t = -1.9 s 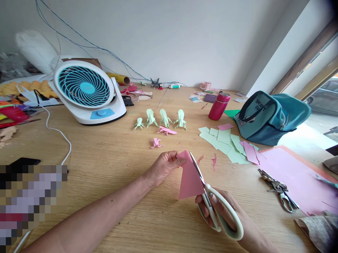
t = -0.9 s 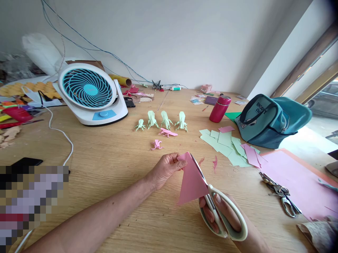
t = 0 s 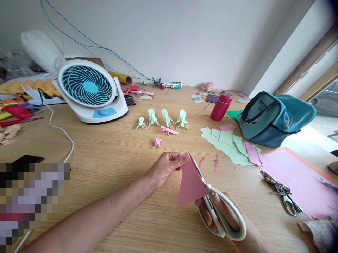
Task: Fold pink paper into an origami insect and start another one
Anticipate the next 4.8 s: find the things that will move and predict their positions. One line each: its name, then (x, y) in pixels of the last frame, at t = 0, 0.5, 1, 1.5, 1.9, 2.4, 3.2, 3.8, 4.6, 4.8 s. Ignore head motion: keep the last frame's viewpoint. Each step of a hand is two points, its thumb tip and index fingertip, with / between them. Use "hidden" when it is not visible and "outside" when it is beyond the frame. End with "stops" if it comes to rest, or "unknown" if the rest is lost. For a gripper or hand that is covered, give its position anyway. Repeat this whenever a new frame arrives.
white-handled scissors: (209, 190) (208, 190) (208, 190) (208, 190) (208, 189) (211, 187) (228, 169) (231, 169) stops
pink paper triangle: (189, 184) (188, 184) (189, 185) (191, 188) (192, 187) (193, 191) (188, 179) (189, 190) (187, 183) (190, 182)
pink paper offcut strip: hidden hidden hidden hidden hidden hidden (195, 167) (202, 176) (259, 158) (258, 157)
left hand: (191, 158)/(184, 168) (190, 159)/(181, 168) (193, 161)/(184, 170) (193, 161)/(190, 170) (194, 162)/(191, 170) (196, 165)/(191, 174) (188, 158)/(181, 163) (195, 169)/(193, 164) (189, 161)/(185, 156) (187, 159)/(183, 155)
right hand: (211, 195)/(196, 207) (210, 194)/(199, 210) (210, 194)/(203, 215) (210, 194)/(210, 221) (210, 193)/(211, 221) (211, 191)/(214, 217) (231, 175)/(233, 177) (210, 181)/(212, 190) (264, 165)/(262, 160) (215, 179)/(209, 170)

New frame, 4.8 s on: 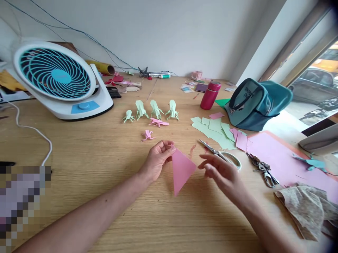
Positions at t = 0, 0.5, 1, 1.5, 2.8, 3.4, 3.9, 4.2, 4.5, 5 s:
pink paper triangle: (182, 169) (194, 161) (195, 165) (196, 157) (189, 177) (192, 174) (189, 179) stops
left hand: (179, 148)/(174, 145) (186, 156)/(181, 149) (194, 171)/(193, 167) (183, 152)/(182, 157) (194, 190)/(201, 168) (195, 177)/(194, 177) (190, 179)/(194, 179) (188, 178)/(192, 179) (185, 174)/(186, 180) (182, 171)/(182, 176)
right hand: (205, 164)/(200, 157) (197, 171)/(200, 179) (192, 176)/(194, 179) (201, 170)/(206, 178) (207, 169)/(205, 173) (207, 174)/(202, 173) (198, 176)/(198, 182) stops

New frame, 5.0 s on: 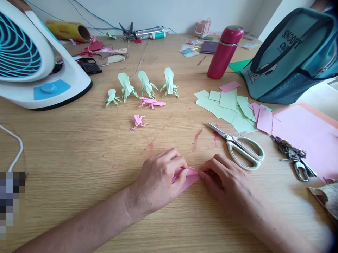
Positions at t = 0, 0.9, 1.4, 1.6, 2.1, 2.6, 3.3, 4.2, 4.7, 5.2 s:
pink paper triangle: (189, 176) (194, 174) (194, 180) (197, 179) (195, 178) (156, 161) (155, 160) (157, 160) (154, 161) (154, 161)
left hand: (183, 169)/(184, 175) (188, 174)/(187, 180) (193, 183)/(193, 188) (193, 183)/(198, 188) (189, 178)/(193, 185) (190, 180)/(197, 185) (195, 179)/(196, 187) (194, 177)/(194, 187) (192, 176)/(196, 183) (191, 178)/(198, 183)
right hand: (202, 171)/(205, 177) (206, 174)/(207, 179) (203, 180)/(205, 183) (203, 179)/(204, 174) (198, 183)/(198, 184) (193, 186)/(195, 189) (196, 183)/(196, 194) (194, 186)/(194, 191) (198, 179)/(191, 183) (198, 180)/(190, 182)

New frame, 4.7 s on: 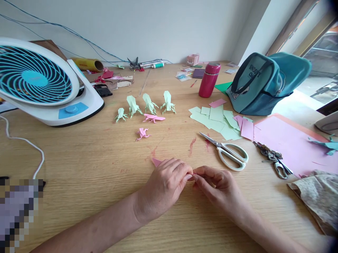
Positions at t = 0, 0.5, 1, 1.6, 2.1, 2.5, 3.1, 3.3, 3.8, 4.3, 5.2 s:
pink paper triangle: (157, 163) (157, 163) (157, 163) (156, 164) (156, 164) (156, 164) (192, 173) (190, 173) stops
left hand: (188, 174)/(190, 179) (187, 175)/(192, 179) (186, 176)/(195, 180) (186, 176)/(197, 179) (186, 174)/(197, 178) (188, 173)/(195, 177) (187, 173)/(190, 177) (184, 170)/(186, 176) (181, 166)/(179, 173) (184, 167)/(183, 176) (182, 167)/(181, 173)
right hand: (192, 176)/(187, 182) (192, 177)/(187, 181) (192, 177)/(188, 181) (192, 178)/(187, 180) (192, 177)/(187, 179) (191, 177)/(186, 178) (194, 174)/(189, 177) (197, 170)/(194, 178) (200, 166)/(198, 174) (197, 170)/(198, 172) (200, 165)/(202, 171)

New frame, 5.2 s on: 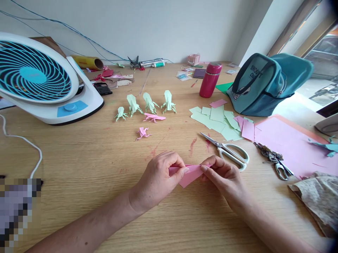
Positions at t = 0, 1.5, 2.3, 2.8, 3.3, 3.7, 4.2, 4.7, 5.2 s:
pink paper triangle: (190, 174) (187, 182) (182, 197) (183, 190) (180, 186) (180, 186) (180, 186) (180, 187) (184, 189)
left hand: (182, 167)/(182, 173) (183, 173)/(189, 170) (187, 185)/(186, 186) (174, 198)/(184, 190) (173, 199)/(185, 188) (173, 200)/(186, 187) stops
right hand: (201, 166)/(203, 172) (197, 174)/(201, 181) (199, 203)/(188, 192) (200, 203)/(187, 191) (202, 203)/(189, 195) (206, 211)/(190, 198) (206, 210)/(189, 197) (206, 210)/(188, 198) (211, 214)/(193, 201)

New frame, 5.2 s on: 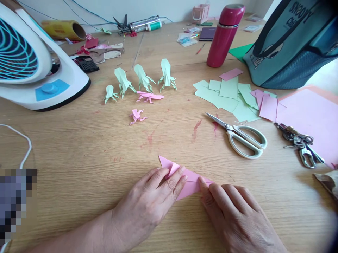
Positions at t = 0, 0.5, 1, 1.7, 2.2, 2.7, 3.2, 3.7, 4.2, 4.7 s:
left hand: (169, 196)/(186, 177) (170, 198)/(185, 178) (171, 195)/(185, 177) (172, 195)/(187, 180) (175, 216)/(185, 178) (172, 231)/(177, 186) (172, 232)/(175, 184) (171, 226)/(177, 182) (171, 224)/(173, 182) (181, 231)/(179, 182)
right hand: (215, 206)/(194, 192) (216, 206)/(200, 187) (217, 203)/(209, 188) (200, 207)/(190, 188) (197, 206)/(189, 187) (200, 206)/(188, 188) (201, 206)/(188, 191) (201, 204)/(189, 194) (195, 204)/(188, 187) (200, 207)/(193, 188)

